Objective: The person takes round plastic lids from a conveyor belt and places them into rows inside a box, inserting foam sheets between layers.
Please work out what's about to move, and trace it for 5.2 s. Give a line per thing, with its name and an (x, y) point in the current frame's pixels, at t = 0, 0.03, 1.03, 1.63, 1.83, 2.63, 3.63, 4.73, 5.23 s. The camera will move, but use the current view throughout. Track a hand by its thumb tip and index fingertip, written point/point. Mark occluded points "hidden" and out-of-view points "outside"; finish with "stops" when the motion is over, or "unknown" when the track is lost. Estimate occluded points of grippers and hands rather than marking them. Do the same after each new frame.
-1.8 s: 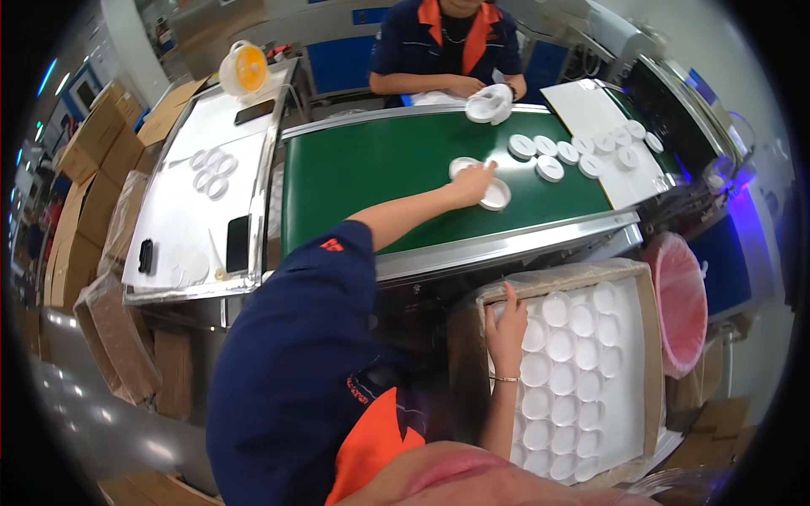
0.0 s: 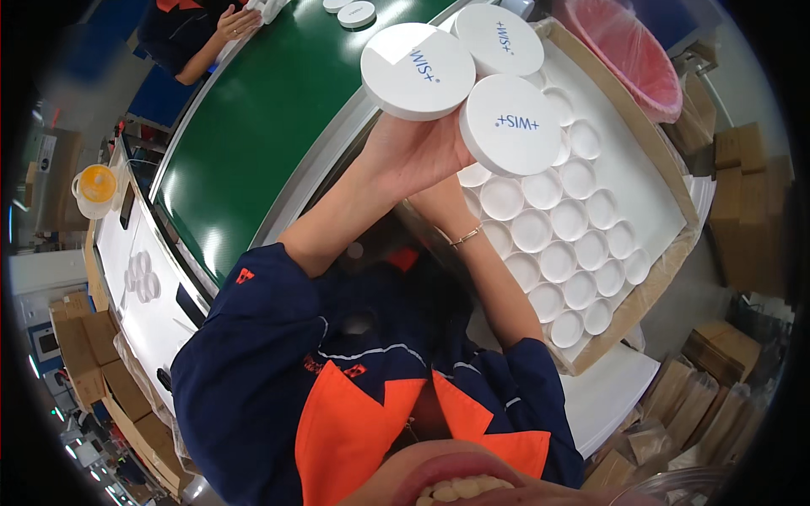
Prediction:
bunch of three white plastic lids: (473, 81) (478, 82) (585, 76) (591, 85) (585, 82) (639, 167) (556, 88) hidden hidden
left hand: (425, 63)/(488, 66) (429, 63)/(492, 67) (585, 72)/(583, 64) (587, 75)/(588, 68) (571, 69)/(571, 62) (621, 179)/(625, 175) (538, 147)/(550, 125) (313, 231)/(291, 186) (330, 253)/(320, 209)
right hand: (398, 172)/(405, 136) (397, 169)/(405, 133) (388, 172)/(396, 155) (386, 175)/(391, 155) (390, 182)/(394, 163) (393, 169)/(398, 145) (404, 179)/(409, 154) (353, 108)/(357, 77) (303, 86)/(321, 48)

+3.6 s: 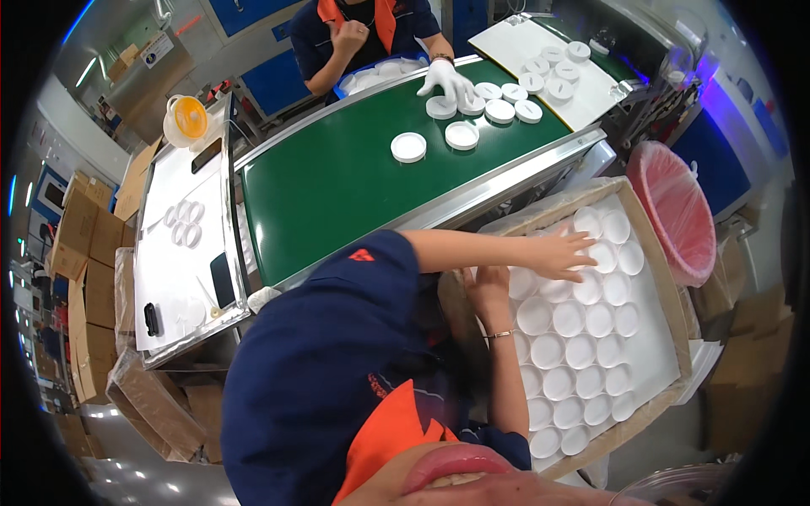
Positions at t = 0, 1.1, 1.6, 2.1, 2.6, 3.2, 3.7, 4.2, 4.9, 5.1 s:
bunch of three white plastic lids: (434, 142) (434, 142) (428, 148) (426, 150) (415, 153) (408, 145) (411, 143) (403, 145) (361, 160) (415, 192)
left hand: (579, 281)/(594, 264) (373, 276)/(374, 231) (376, 301)/(389, 262) (380, 352)/(405, 329) (380, 353)/(404, 330) (378, 357)/(402, 337) (381, 358)/(405, 340) (380, 360)/(405, 346) (371, 355)/(394, 340) (371, 360)/(397, 347)
right hand: (463, 269)/(476, 251) (452, 194)/(466, 170) (413, 153)/(440, 128) (413, 149)/(431, 132) (415, 155)/(419, 139) (411, 148)/(416, 124) (391, 140)/(407, 130) (383, 147)/(390, 129) (369, 162)/(365, 151) (411, 214)/(423, 185)

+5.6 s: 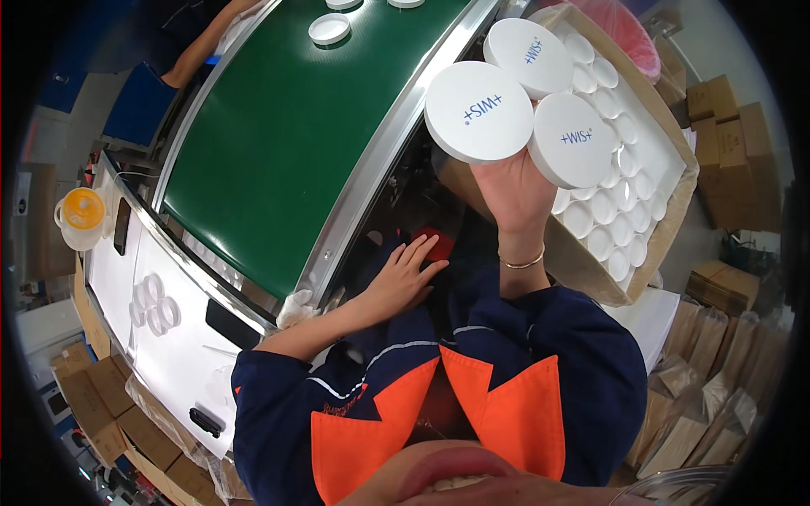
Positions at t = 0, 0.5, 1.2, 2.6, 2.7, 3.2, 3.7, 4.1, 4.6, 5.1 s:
bunch of three white plastic lids: (526, 104) (623, 91) (648, 147) hidden hidden hidden hidden hidden hidden hidden
right hand: (551, 120)/(519, 85) (615, 96)/(628, 87) (648, 140)/(655, 141) unknown

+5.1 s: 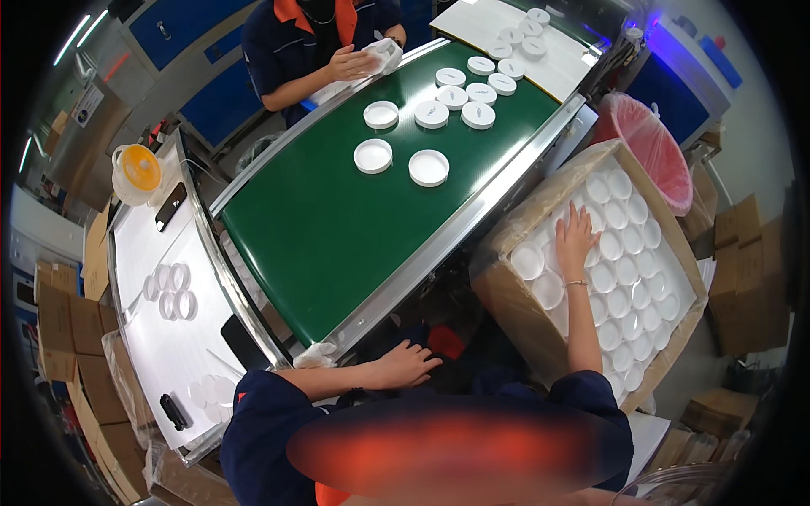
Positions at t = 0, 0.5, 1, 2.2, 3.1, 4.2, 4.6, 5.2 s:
bunch of three white plastic lids: (401, 162) (401, 162) (401, 162) (376, 182) (368, 190) (578, 264) (589, 251) (669, 270)
left hand: (427, 377)/(439, 360) (427, 377)/(438, 360) (427, 375)/(438, 358) (429, 375)/(441, 358) (426, 377)/(438, 358) (412, 379)/(429, 360) stops

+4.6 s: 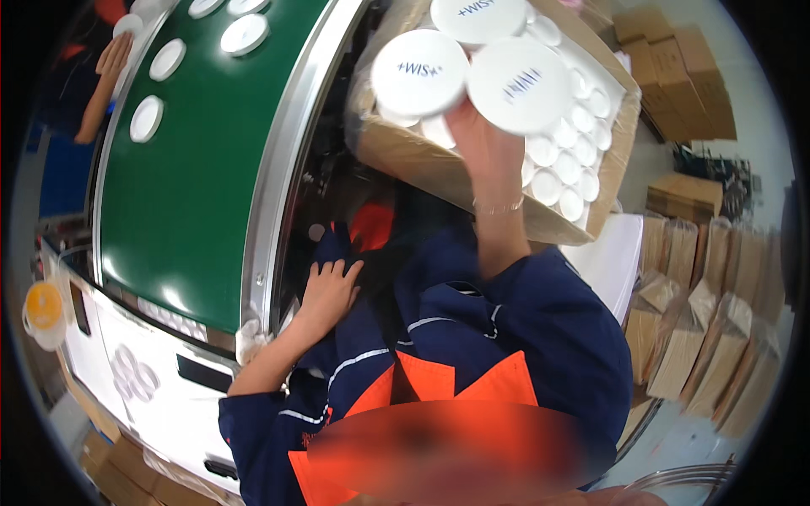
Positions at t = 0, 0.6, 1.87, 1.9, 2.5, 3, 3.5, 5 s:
bunch of three white plastic lids: (476, 57) (584, 65) (592, 73) (591, 72) hidden hidden hidden hidden
white foam sheet: (609, 257) (609, 257) (609, 257) (609, 257) (609, 257) (605, 254) (699, 204) (530, 88)
left hand: (356, 290)/(359, 262) (351, 291)/(357, 263) (349, 288)/(352, 260) (349, 287)/(351, 261) (349, 258)/(349, 233) (372, 242)/(372, 220) (477, 243)/(482, 219) (425, 58)/(430, 35)
right hand: (510, 75)/(482, 45) (586, 62)/(583, 53) (562, 63)/(570, 51) (555, 60)/(564, 48) (622, 230)/(637, 233) (597, 303)/(607, 309) (664, 240)/(653, 232) (589, 172)/(604, 161)

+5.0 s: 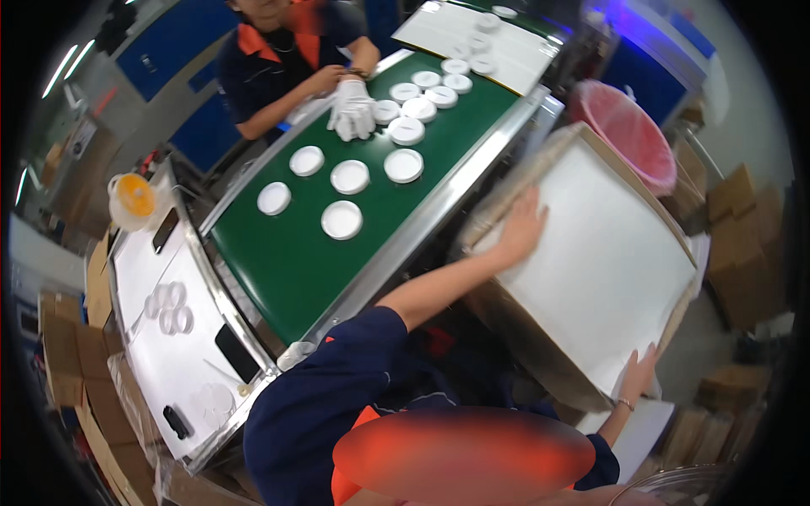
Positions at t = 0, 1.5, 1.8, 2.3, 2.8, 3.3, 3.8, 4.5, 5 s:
bunch of four white plastic lids: (319, 190) (319, 190) (319, 190) (319, 190) (302, 212) (314, 217) (269, 218) (278, 203) (275, 212)
left hand: (534, 221)/(543, 203) (545, 304)/(552, 252) (521, 296)/(535, 249) (311, 235)/(281, 198) (311, 231)/(288, 197) (316, 226)/(320, 210) (263, 222)/(259, 218) (280, 196)/(278, 174) (276, 213)/(279, 198)
right hand: (635, 352)/(652, 343) (634, 310)/(645, 294) (599, 312)/(609, 289) (540, 229)/(543, 207) (540, 232)/(541, 210) (540, 233)/(541, 212) (543, 232)/(542, 212) (545, 232)/(543, 213) (547, 237)/(546, 219)

